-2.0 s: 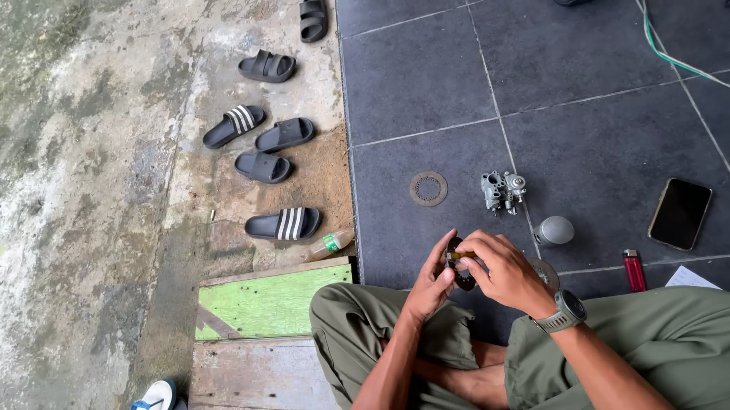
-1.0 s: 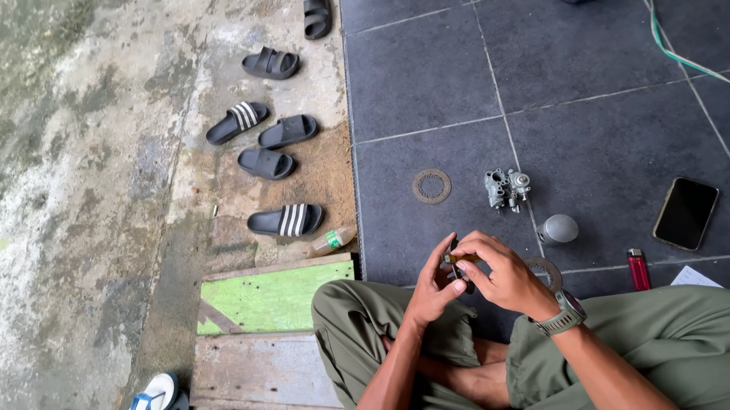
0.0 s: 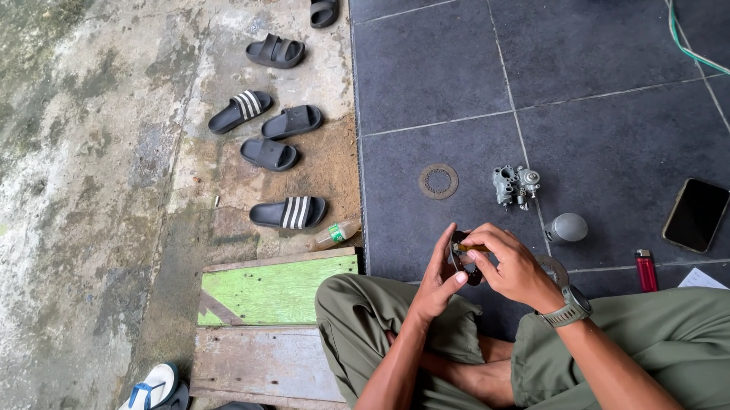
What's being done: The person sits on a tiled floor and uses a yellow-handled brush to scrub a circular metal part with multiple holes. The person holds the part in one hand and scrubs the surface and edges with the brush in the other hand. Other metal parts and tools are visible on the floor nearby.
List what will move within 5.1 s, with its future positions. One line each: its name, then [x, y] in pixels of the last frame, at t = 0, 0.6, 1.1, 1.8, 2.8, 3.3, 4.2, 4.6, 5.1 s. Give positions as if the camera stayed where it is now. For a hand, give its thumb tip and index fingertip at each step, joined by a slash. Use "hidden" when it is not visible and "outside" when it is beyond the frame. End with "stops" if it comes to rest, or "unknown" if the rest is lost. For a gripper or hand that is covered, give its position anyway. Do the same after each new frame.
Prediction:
large rusty toothed metal ring plate: [463, 259] [467, 259] [468, 260] [464, 261] [459, 256] [459, 247] [442, 277] [457, 281] [465, 299]
yellow-handled brush: [473, 247] [472, 247] [474, 245] [470, 253] [493, 260] [530, 248] [584, 176] [545, 221] [545, 210]
left hand: [462, 273]/[450, 224] [457, 268]/[454, 230] [459, 268]/[455, 222] [450, 271]/[453, 229] [446, 271]/[452, 223] [413, 259]/[442, 212] [377, 290]/[424, 220] [395, 285]/[439, 222] [408, 299]/[450, 234]
right hand: [471, 251]/[463, 244] [469, 250]/[461, 244] [473, 248]/[466, 244] [467, 253]/[458, 249] [466, 255]/[464, 257] [503, 245]/[494, 242] [520, 205]/[504, 203] [505, 261]/[479, 252] [506, 252]/[489, 253]

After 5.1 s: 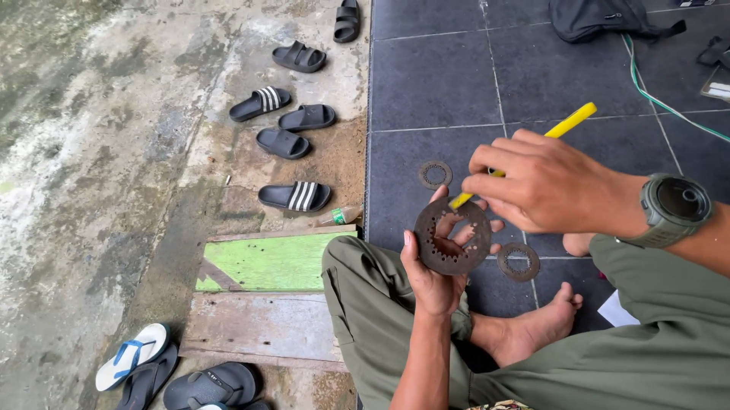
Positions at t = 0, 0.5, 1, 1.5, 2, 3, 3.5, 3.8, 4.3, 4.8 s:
large rusty toothed metal ring plate: [453, 236] [442, 242] [483, 240] [491, 242] [487, 244] [438, 242] [474, 246] [476, 245] [466, 245] [463, 244]
yellow-handled brush: [519, 157] [498, 161] [554, 174] [568, 175] [558, 179] [492, 163] [542, 171] [550, 168] [536, 168] [521, 173]
left hand: [408, 229]/[445, 188] [390, 235]/[435, 195] [431, 227]/[483, 193] [450, 228]/[486, 193] [440, 226]/[483, 194] [389, 233]/[427, 195] [426, 229]/[470, 196] [427, 228]/[471, 195] [417, 230]/[461, 195] [414, 229]/[455, 192]
right hand: [488, 194]/[476, 190] [472, 207]/[463, 200] [518, 208]/[506, 207] [533, 214]/[518, 212] [527, 213]/[509, 214] [474, 206]/[459, 204] [514, 210]/[498, 208] [520, 208]/[502, 206] [509, 208]/[488, 204] [499, 214]/[480, 210]

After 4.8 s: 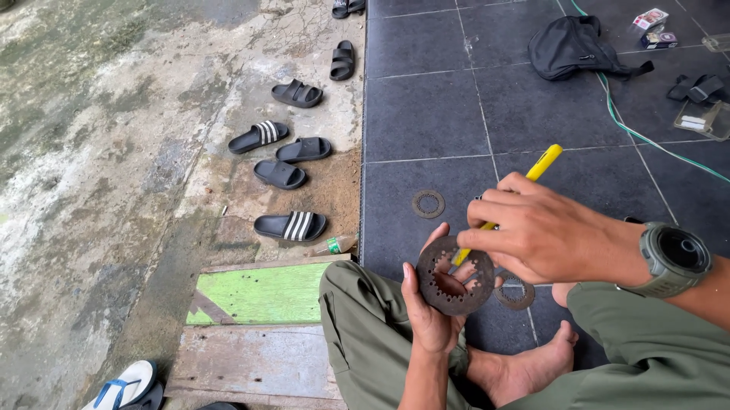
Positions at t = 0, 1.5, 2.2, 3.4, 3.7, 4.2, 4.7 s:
yellow-handled brush: [506, 206] [532, 195] [517, 202] [514, 215] [515, 219] [515, 227] [510, 224]
left hand: [406, 261]/[445, 224] [408, 263]/[446, 221] [404, 266]/[437, 222] [414, 268]/[439, 224] [412, 273]/[438, 226] [419, 273]/[444, 222] [424, 278]/[451, 230]
right hand: [488, 246]/[469, 242] [499, 229]/[485, 230] [485, 237]/[474, 239] [493, 232]/[464, 230] [491, 232]/[468, 226] [497, 235]/[470, 231] [496, 233]/[465, 226]

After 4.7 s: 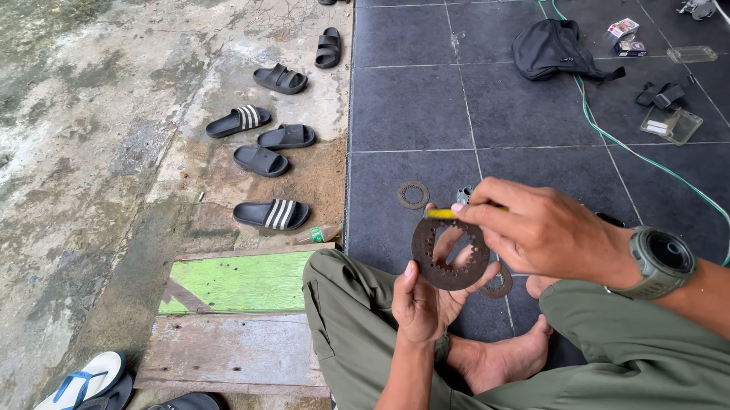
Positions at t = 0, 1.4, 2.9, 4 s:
yellow-handled brush: [500, 211] [496, 215] [498, 202] [482, 193]
left hand: [414, 263]/[439, 218] [419, 263]/[435, 217] [407, 264]/[435, 215] [439, 278]/[427, 213]
right hand: [486, 219]/[457, 212] [478, 226]/[460, 221] [478, 205]/[461, 203] [482, 196]/[463, 201]

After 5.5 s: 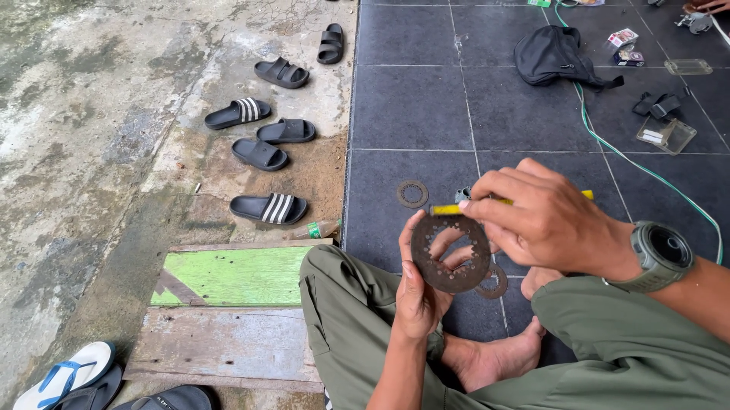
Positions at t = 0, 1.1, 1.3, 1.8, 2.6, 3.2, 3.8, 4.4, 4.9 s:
yellow-handled brush: [508, 203] [511, 202] [515, 203] [514, 211] [515, 212] [519, 209] [519, 217] [527, 201] [520, 211]
left hand: [409, 266]/[424, 214] [424, 276]/[421, 210] [424, 275]/[426, 212] [419, 270]/[429, 214] [414, 268]/[427, 213] [413, 269]/[428, 212] [414, 268]/[432, 216] [414, 270]/[425, 212] [441, 283]/[432, 211]
right hand: [482, 212]/[469, 211] [486, 211]/[472, 210] [486, 211]/[475, 209] [484, 217]/[476, 222] [485, 219]/[475, 218] [491, 215]/[478, 214] [487, 224]/[477, 221] [493, 208]/[487, 205] [493, 216]/[489, 216]

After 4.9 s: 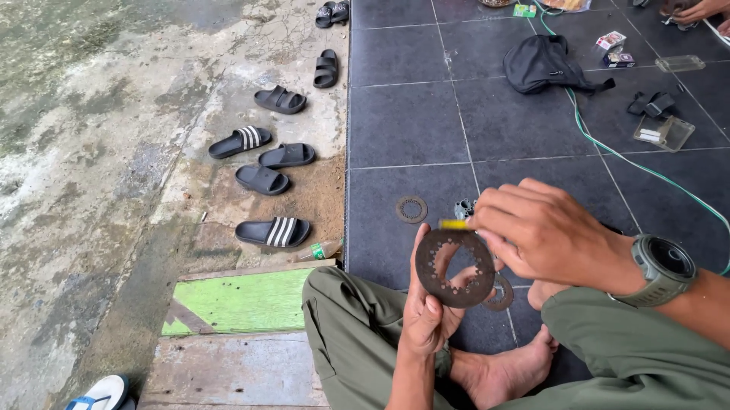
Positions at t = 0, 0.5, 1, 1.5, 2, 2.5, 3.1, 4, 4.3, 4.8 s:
large rusty toothed metal ring plate: [455, 268] [459, 270] [459, 271] [457, 269] [461, 271] [463, 273] [460, 273] [478, 273] [486, 270] [473, 272]
yellow-handled brush: [508, 223] [514, 212] [505, 222] [508, 221] [523, 210] [527, 196] [527, 191] [554, 207] [572, 209] [565, 196]
left hand: [435, 300]/[425, 228] [426, 299]/[432, 231] [418, 288]/[439, 232] [412, 280]/[440, 229] [413, 280]/[447, 230] [415, 279]/[450, 229] [411, 277]/[447, 226] [434, 280]/[457, 230] [450, 286]/[465, 225] [435, 289]/[455, 225]
right hand: [482, 230]/[478, 230] [484, 225]/[475, 222] [479, 237]/[467, 236] [484, 242]/[469, 240] [488, 231]/[485, 230] [491, 220]/[484, 219] [489, 214]/[486, 216] [516, 230]/[514, 233] [531, 233]/[526, 235] [524, 222]/[518, 219]

